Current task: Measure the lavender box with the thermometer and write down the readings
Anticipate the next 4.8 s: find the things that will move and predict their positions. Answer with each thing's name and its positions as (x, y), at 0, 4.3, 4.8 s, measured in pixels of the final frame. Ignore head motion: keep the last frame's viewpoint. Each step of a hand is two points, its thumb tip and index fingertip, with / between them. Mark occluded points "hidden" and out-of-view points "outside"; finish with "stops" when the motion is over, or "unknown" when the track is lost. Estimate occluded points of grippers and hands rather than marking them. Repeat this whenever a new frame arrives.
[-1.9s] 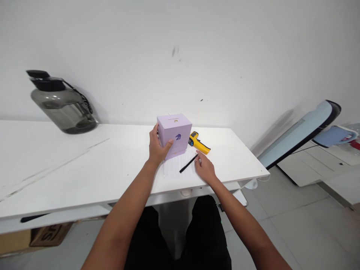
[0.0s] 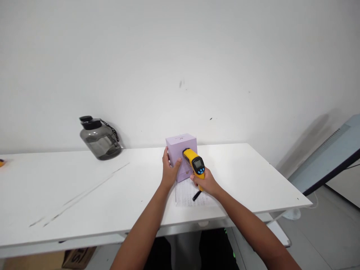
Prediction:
yellow infrared thermometer: (195, 164) (204, 156) (203, 156)
right hand: (190, 176)/(193, 172) (197, 164)/(201, 160) (197, 164)/(201, 159)

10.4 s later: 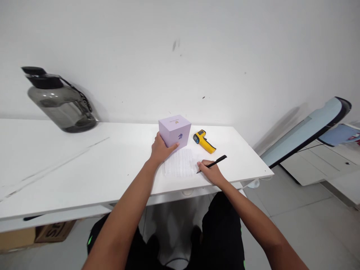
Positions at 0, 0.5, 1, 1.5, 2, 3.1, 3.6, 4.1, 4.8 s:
lavender box: (175, 132) (175, 131) (174, 131) (174, 132) (174, 132) (174, 132) (174, 132) (172, 133) (165, 130)
yellow infrared thermometer: (203, 141) (203, 141) (203, 141) (203, 141) (203, 141) (203, 141) (203, 141) (199, 137) (188, 136)
black pen: (213, 164) (214, 163) (215, 163) (216, 163) (218, 163) (191, 158) (190, 154) stops
left hand: (178, 144)/(163, 132) (178, 144)/(163, 132) (178, 144)/(164, 132) (178, 144)/(164, 133) (178, 144)/(164, 133) (178, 144)/(164, 133) (177, 143)/(163, 133) (173, 146)/(161, 133) (170, 138)/(155, 133)
right hand: (198, 163)/(202, 172) (197, 163)/(201, 172) (197, 163)/(200, 172) (197, 162)/(199, 171) (197, 162)/(198, 170) (197, 162)/(196, 153) (206, 148)/(203, 149) (198, 143)/(202, 138) (181, 144)/(183, 144)

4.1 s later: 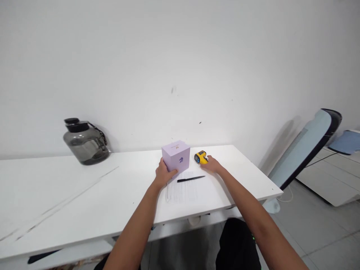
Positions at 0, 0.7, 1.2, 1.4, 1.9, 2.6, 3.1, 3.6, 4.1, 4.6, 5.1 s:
lavender box: (176, 157) (169, 155) (170, 152) (170, 152) (170, 152) (164, 152) (164, 151) (165, 150) (162, 150) (166, 150) (165, 150)
yellow infrared thermometer: (201, 158) (189, 158) (188, 160) (188, 160) (188, 160) (193, 156) (191, 157) stops
left hand: (177, 169)/(166, 157) (174, 162)/(161, 158) (176, 162)/(161, 156) (176, 162)/(162, 156) (177, 162)/(162, 155) (172, 159)/(154, 157) stops
right hand: (201, 164)/(205, 158) (184, 167)/(186, 166) (183, 168)/(185, 168) (183, 168)/(185, 167) (183, 168)/(184, 167) (187, 164)/(191, 155) (186, 165)/(189, 156) stops

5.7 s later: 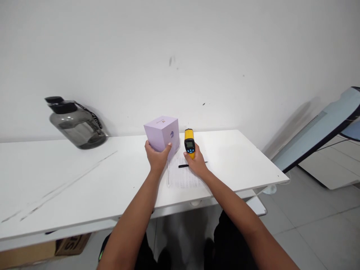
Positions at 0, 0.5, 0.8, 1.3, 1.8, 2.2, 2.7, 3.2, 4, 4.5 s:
lavender box: (163, 135) (161, 135) (164, 137) (171, 138) (173, 138) stops
yellow infrared thermometer: (190, 143) (188, 143) (190, 143) (204, 142) (208, 145) (211, 147) stops
black pen: (186, 165) (186, 165) (186, 165) (186, 165) (186, 165) (188, 156) (208, 165) (220, 168) (215, 165) (213, 165)
left hand: (171, 145)/(151, 139) (168, 144)/(149, 139) (170, 146)/(152, 140) (176, 149)/(159, 143) (177, 150)/(162, 143) (180, 153)/(163, 145) (180, 152)/(163, 144) (186, 163)/(161, 148) (184, 161)/(160, 148) (180, 159)/(159, 147)
right hand: (185, 152)/(188, 142) (185, 153)/(188, 142) (185, 152)/(188, 143) (203, 149)/(207, 142) (206, 151)/(210, 145) (202, 163)/(200, 163) (204, 168)/(202, 179) (200, 172)/(210, 180) stops

